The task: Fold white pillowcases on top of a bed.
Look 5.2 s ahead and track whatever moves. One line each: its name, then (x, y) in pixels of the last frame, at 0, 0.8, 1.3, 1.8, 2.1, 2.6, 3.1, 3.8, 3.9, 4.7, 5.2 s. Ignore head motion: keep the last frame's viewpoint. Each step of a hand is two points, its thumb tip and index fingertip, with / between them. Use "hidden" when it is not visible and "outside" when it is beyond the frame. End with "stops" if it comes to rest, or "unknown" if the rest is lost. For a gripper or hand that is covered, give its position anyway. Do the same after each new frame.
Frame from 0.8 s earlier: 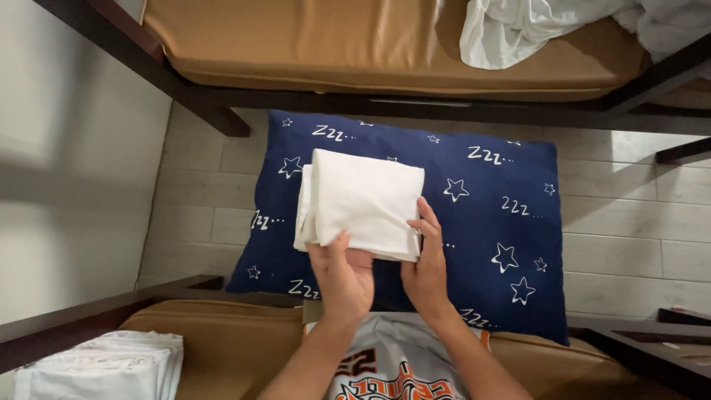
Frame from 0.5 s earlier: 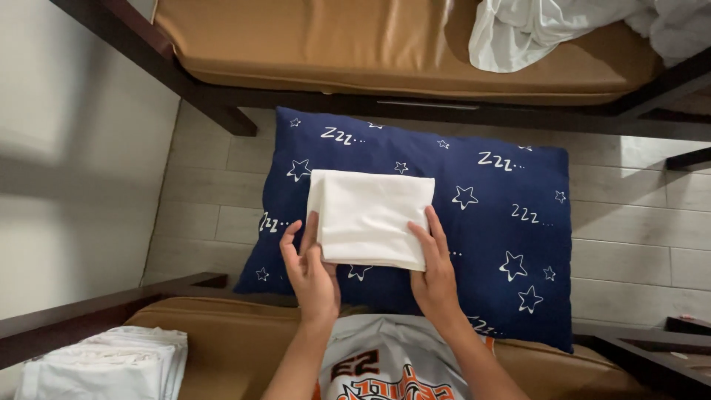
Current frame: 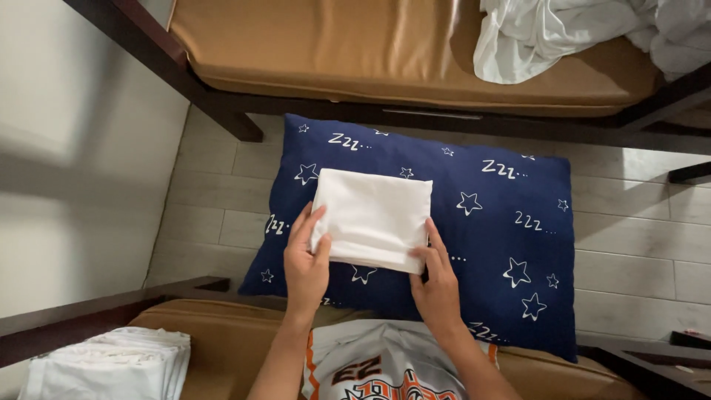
folded white pillowcase: (373, 220) (372, 226) (383, 253) (319, 295) outside outside outside (83, 387) (83, 387) hidden hidden
long unfolded white linen: (675, 42) (675, 42) (675, 42) (675, 42) (675, 42) (675, 42) (675, 42) (675, 42) (675, 42) (675, 42) outside
left hand: (328, 240)/(326, 209) (319, 238)/(304, 211) (297, 273)/(307, 207) (310, 288)/(315, 255) (141, 397)/(159, 359) outside (149, 353)/(82, 361) (129, 331)/(70, 346) (203, 278)/(170, 268) (454, 111)/(448, 84) (446, 126)/(433, 84)
right hand: (414, 269)/(413, 259) (349, 286)/(351, 228) (434, 256)/(426, 230) (401, 250)/(389, 219) (369, 270)/(355, 234) (358, 278)/(348, 247) (362, 275)/(355, 245) (412, 245)/(407, 222) (433, 230)/(429, 207) (521, 50)/(536, 36) outside

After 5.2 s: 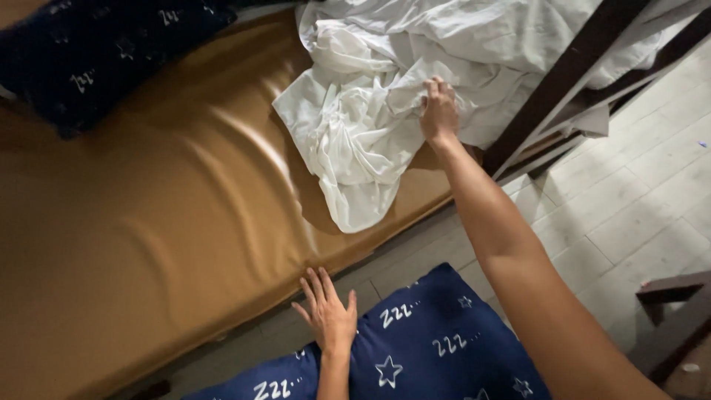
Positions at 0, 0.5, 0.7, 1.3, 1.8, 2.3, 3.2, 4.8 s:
long unfolded white linen: (467, 102) (473, 101) (469, 96) (408, 209) (347, 237) (379, 326) (390, 361) (443, 364)
crumpled white pillowcase: (489, 31) (489, 31) (489, 31) (489, 31) (489, 31) (489, 31) (404, 199) (150, 339)
left hand: (353, 295)/(319, 270) (354, 295)/(319, 268) (355, 297)/(321, 269) (365, 308)/(317, 281) outside unknown
right hand: (427, 101)/(426, 83) (441, 83)/(442, 80) (439, 65)/(439, 70) (349, 285)/(337, 275) (398, 292)/(397, 273) (410, 273)/(395, 259) outside outside

